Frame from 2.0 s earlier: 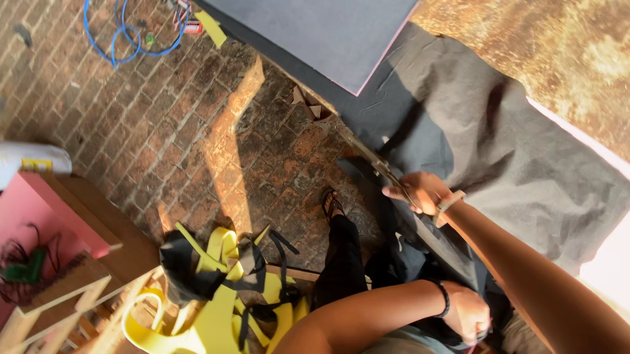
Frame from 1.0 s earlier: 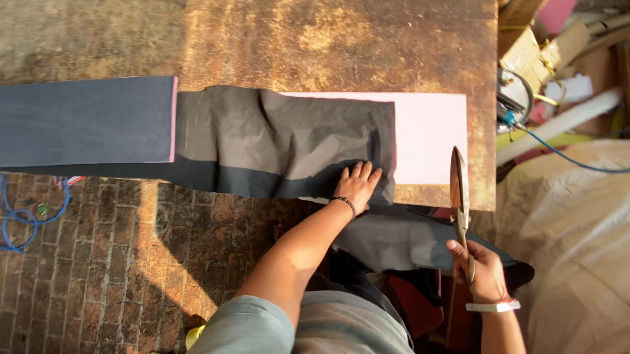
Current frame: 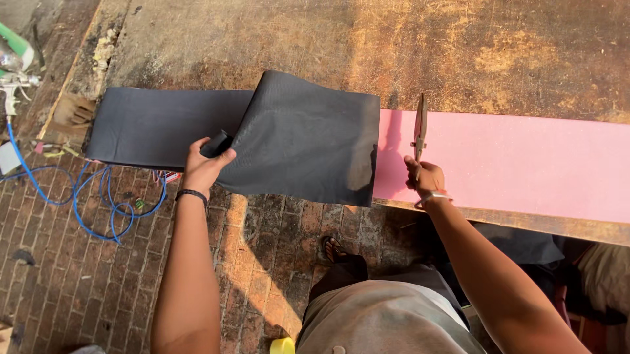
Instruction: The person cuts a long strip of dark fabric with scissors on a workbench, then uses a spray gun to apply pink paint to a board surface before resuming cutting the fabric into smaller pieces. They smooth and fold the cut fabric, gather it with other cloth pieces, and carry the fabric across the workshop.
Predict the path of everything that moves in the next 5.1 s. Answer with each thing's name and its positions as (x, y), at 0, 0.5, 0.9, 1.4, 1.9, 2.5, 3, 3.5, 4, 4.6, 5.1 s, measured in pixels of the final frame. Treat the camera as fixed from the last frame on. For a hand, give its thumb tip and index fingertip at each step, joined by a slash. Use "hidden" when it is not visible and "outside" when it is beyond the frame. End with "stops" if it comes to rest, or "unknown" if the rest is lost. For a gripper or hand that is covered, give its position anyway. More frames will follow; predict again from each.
large metal scissors: (419, 140) (421, 133) (418, 136) (254, 114) (180, 118) (157, 124) stops
long dark fabric panel: (305, 143) (296, 146) (289, 142) (280, 151) stops
metal spray gun: (10, 84) (10, 84) (10, 84) (10, 84) (10, 84) (10, 84) (21, 67) (6, 49) (198, 150) (446, 192) (501, 170)
blue air hose: (103, 206) (103, 206) (103, 206) (103, 206) (103, 206) (103, 206) (103, 206) (103, 206) (159, 245) (299, 270) (330, 255)
left hand: (234, 151)/(209, 138) (207, 136)/(202, 139) (194, 133)/(183, 124) (184, 162)/(176, 155) (107, 178)/(108, 174) (50, 125)/(38, 119) (54, 104)/(58, 108) (68, 137)/(53, 112) (145, 245)/(143, 247) (285, 260)/(276, 253) (319, 247)/(307, 245)
right hand: (404, 153)/(404, 168) (408, 149)/(407, 162) (400, 155)/(402, 169) (257, 138)/(269, 147) (184, 141)/(195, 136) (47, 95)/(49, 90) (62, 99)/(72, 98) (42, 97)/(50, 74) (219, 181)/(225, 161) (414, 219)/(425, 211) (450, 198)/(473, 183)

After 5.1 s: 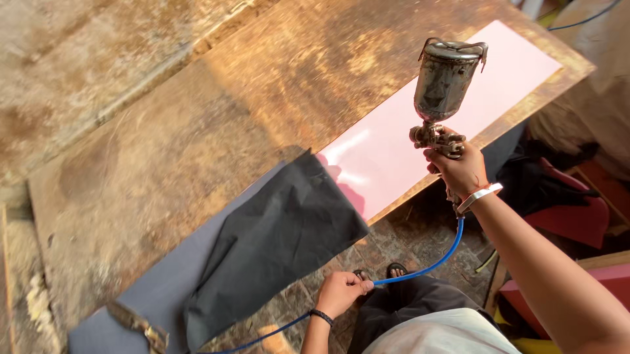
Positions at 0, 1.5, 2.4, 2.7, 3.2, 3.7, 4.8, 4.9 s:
metal spray gun: (441, 103) (480, 108) outside outside outside outside (561, 99) (520, 128)
blue air hose: (384, 281) (425, 281) (469, 248) (473, 228) (486, 235) (498, 237) (437, 270) (426, 285)
left hand: (370, 283)/(359, 291) (432, 269)/(413, 268) (491, 234)/(469, 234) (505, 211)/(485, 215) (526, 210)/(507, 214) (542, 210)/(522, 214) (456, 292)/(433, 290) (439, 320)/(415, 318)
right hand: (426, 153)/(430, 131) (476, 165)/(466, 142) (597, 113)/(601, 85) outside outside outside (528, 159)/(522, 142) (499, 180)/(494, 168)

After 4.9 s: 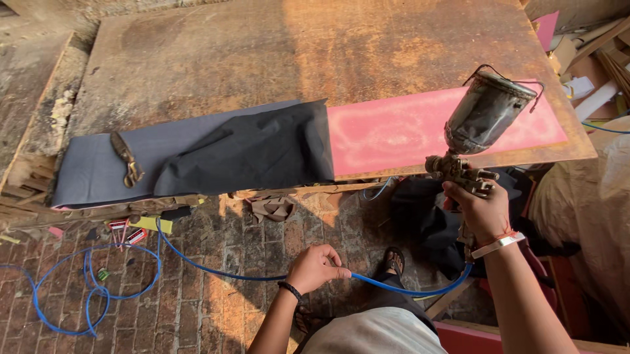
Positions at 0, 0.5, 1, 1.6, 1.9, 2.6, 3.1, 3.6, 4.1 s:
long dark fabric panel: (251, 152) (251, 152) (251, 152) (251, 152) (251, 152) (251, 152) (260, 165) (270, 162) (411, 142)
metal spray gun: (474, 140) (383, 143) (171, 110) outside outside outside hidden hidden hidden
blue air hose: (362, 277) (334, 275) (234, 280) (73, 300) (78, 296) stops
left hand: (350, 273)/(334, 267) (275, 290)/(263, 287) (133, 275)/(127, 279) (14, 189)/(12, 183) (2, 183)/(7, 178) (15, 186)/outside (157, 197)/(163, 195) (254, 179)/(251, 153) (394, 59)/(393, 53)
right hand: (447, 183)/(450, 176) (369, 182)/(378, 166) (181, 150)/(183, 128) outside (26, 180)/(38, 172) (139, 198)/(156, 195) (198, 204)/(203, 198) (262, 175)/(260, 158) (551, 157)/(551, 147)

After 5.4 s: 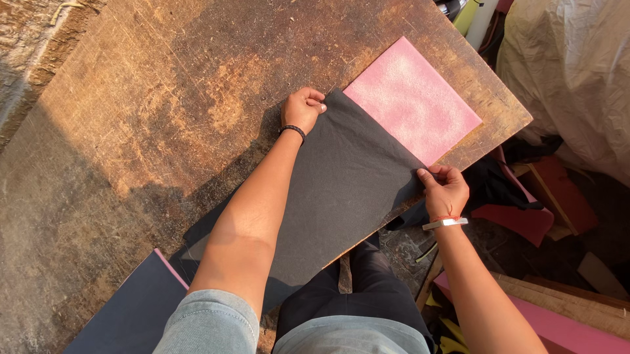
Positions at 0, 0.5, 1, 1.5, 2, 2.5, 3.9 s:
long dark fabric panel: (330, 192) (306, 188) (294, 199) stops
left hand: (325, 106)/(323, 97) (276, 189)/(259, 172) (279, 202)/(248, 185) (272, 216)/(243, 197) (347, 211)/(322, 177) (363, 247)/(340, 214) (298, 254)/(267, 232)
right hand: (421, 170)/(431, 171) (351, 180)/(353, 169) (253, 252)/(246, 227) (301, 191)/(296, 153) (332, 142)/(357, 104) (383, 182)/(409, 146) (377, 171)/(416, 144)

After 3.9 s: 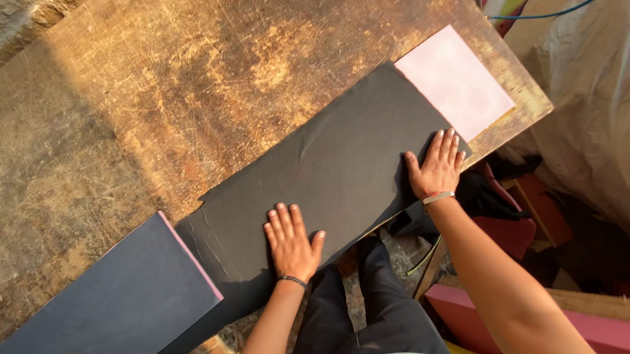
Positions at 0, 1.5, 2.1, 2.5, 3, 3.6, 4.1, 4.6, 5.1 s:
large metal scissors: outside outside outside (165, 282) (342, 173) (455, 39) (421, 48) (397, 65) (314, 111)
thin dark fabric offcut: hidden hidden hidden hidden hidden hidden hidden (378, 114) (381, 57)
left hand: (321, 232)/(290, 206) (203, 280)/(206, 272) outside (204, 296)/(202, 284) (339, 188)/(338, 174) (365, 93)/(359, 95) (376, 87)/(373, 90) (374, 76)/(374, 81) (366, 29)/(366, 34)
right hand: (408, 152)/(444, 130) (208, 220)/(197, 185) (196, 261)/(185, 244) (215, 295)/(213, 289) (349, 208)/(360, 218) (479, 57)/(479, 37) (443, 59)/(437, 46) (426, 72)/(426, 59) (342, 118)/(339, 107)

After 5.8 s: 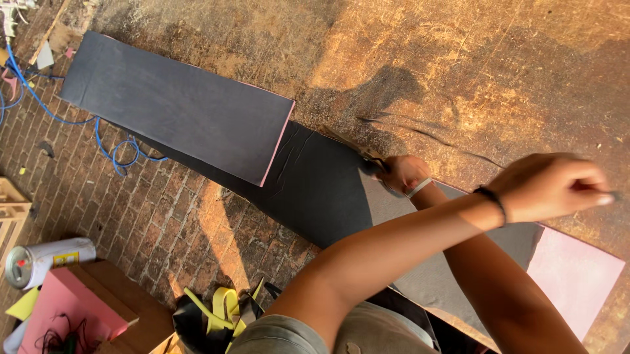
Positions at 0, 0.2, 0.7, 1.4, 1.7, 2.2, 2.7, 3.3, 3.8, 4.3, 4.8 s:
large metal scissors: (364, 159) (423, 206) outside outside (552, 350) (523, 324) (417, 266) (388, 250) (350, 231) (299, 205) (378, 187)
thin dark fabric offcut: (463, 149) (485, 165) (244, 245) (311, 247) stops
thin dark fabric offcut: hidden hidden hidden hidden hidden (462, 301) (427, 285) (390, 278) (344, 239) (306, 223) (268, 309)
left hand: (611, 203)/(595, 195) (400, 218)/(399, 215) (228, 285)/(224, 280) (485, 325)/(482, 323) (479, 309)/(478, 311) (481, 311)/(479, 316) (481, 330)/(476, 334) (347, 240)/(345, 238) (348, 239)/(349, 242) (337, 258)/(337, 259) (233, 311)/(232, 317)
right hand: (370, 176)/(382, 171) (417, 232)/(432, 234) outside outside outside outside/(550, 352) (427, 290)/(446, 289) (400, 273)/(419, 278) (362, 251)/(380, 255) (306, 224)/(320, 225) (380, 217)/(393, 219)

